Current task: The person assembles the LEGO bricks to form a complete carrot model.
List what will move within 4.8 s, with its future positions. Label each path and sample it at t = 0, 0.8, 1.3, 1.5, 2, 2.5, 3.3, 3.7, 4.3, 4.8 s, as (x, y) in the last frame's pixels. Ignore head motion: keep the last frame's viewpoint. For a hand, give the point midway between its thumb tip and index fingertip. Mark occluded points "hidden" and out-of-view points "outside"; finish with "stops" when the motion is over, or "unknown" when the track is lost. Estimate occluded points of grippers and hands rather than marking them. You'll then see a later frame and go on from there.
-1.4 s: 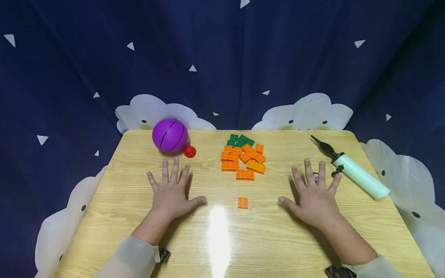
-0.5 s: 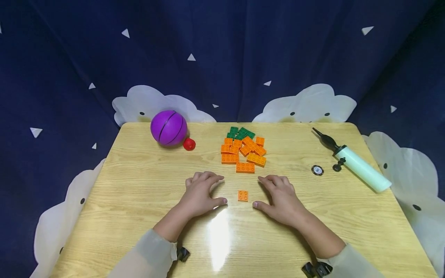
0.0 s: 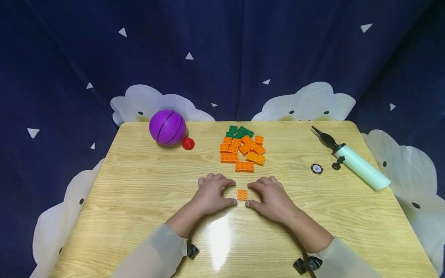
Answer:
long orange brick: (244, 166) (244, 166) (244, 166) (244, 166) (244, 167) (245, 167) (245, 173) (243, 177) (243, 182) (243, 184)
left hand: (238, 193) (241, 192) (241, 188) (241, 187) (241, 187) (242, 187) (237, 176) (239, 176) (240, 181) (240, 184)
right hand: (249, 194) (247, 192) (250, 178) (251, 172) (251, 167) (253, 167) (252, 172) (250, 177) (250, 181) (251, 185)

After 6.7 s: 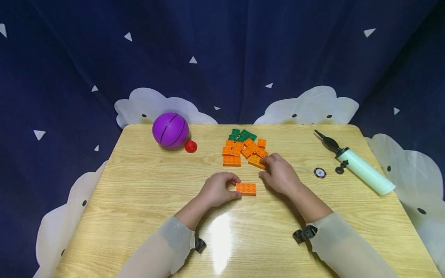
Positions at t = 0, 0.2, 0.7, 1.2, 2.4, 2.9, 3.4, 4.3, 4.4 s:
long yellow-orange brick: (257, 161) (257, 161) (258, 161) (259, 164) (258, 176) (257, 183) (256, 187) stops
right hand: (262, 167) (262, 164) (262, 163) (264, 164) (262, 174) (259, 182) (259, 186) stops

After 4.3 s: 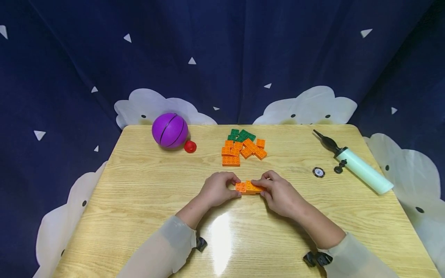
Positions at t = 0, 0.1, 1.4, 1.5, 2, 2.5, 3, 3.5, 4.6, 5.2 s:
long orange brick: (231, 161) (231, 161) (231, 161) (231, 161) (231, 161) (231, 161) (231, 161) (232, 162) (230, 171) (232, 177)
left hand: (243, 189) (242, 189) (242, 189) (241, 189) (236, 182) (230, 169) (230, 162) (229, 163) (228, 170) (229, 177)

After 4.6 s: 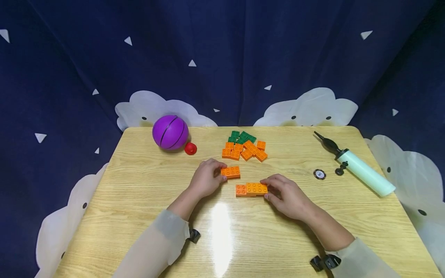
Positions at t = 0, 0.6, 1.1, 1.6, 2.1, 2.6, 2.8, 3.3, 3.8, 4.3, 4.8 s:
long orange brick: (230, 173) (232, 179) (234, 185) stops
left hand: (228, 172) (229, 179) (232, 184) (234, 186) (237, 186) stops
right hand: (264, 188) (263, 188) (263, 188) (263, 188) (262, 188) (262, 188) (262, 188) (262, 182) (263, 168) (265, 159) (264, 156)

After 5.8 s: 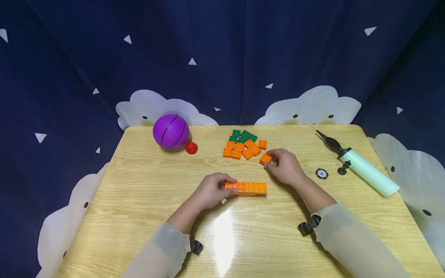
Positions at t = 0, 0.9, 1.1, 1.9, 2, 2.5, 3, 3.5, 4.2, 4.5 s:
small square orange brick: (266, 160) (262, 170) (262, 173) (262, 183) stops
right hand: (268, 159) (265, 170) (264, 173) (264, 184) (264, 184) (264, 186) (263, 187) (263, 187) (263, 173) (263, 166)

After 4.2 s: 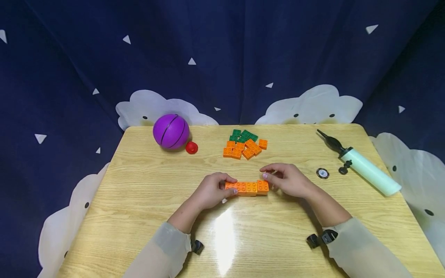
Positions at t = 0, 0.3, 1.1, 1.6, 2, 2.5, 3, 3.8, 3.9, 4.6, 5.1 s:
small square orange brick: (263, 144) (263, 144) (263, 144) (263, 144) (263, 144) (264, 145) (267, 148) (264, 155) (264, 156) (259, 167) (254, 173)
right hand: (263, 173) (263, 166) (267, 154) (267, 146) (265, 145) (267, 146) (270, 148) (268, 155) (267, 156) (261, 167) (256, 174)

